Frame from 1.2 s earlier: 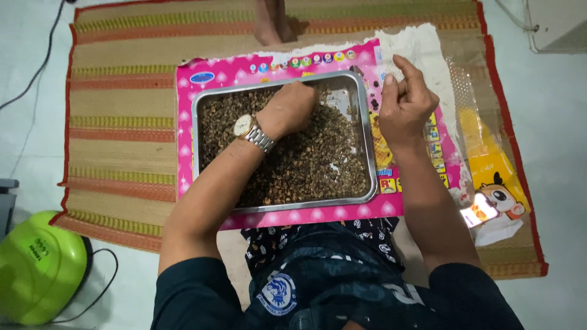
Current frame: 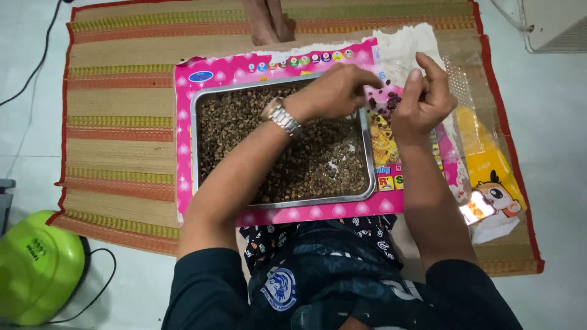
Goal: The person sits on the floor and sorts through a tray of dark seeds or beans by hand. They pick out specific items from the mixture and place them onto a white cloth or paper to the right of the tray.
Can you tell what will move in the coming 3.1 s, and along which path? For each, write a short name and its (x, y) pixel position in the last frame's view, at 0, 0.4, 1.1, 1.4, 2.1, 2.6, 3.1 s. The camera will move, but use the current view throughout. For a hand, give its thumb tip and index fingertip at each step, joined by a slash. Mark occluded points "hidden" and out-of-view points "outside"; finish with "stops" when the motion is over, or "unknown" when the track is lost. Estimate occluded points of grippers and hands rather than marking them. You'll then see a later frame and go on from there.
left hand: (362, 102)/(381, 87) (325, 131)/(325, 132) (374, 92)/(383, 89) (321, 103)/(327, 105) (308, 95)/(317, 100) (320, 95)/(316, 96) (321, 101)/(322, 98)
right hand: (418, 72)/(419, 55) (409, 72)/(409, 56) (416, 76)/(416, 59) (404, 73)/(406, 57) (387, 77)/(384, 64) (388, 76)/(388, 61) (390, 74)/(393, 58)

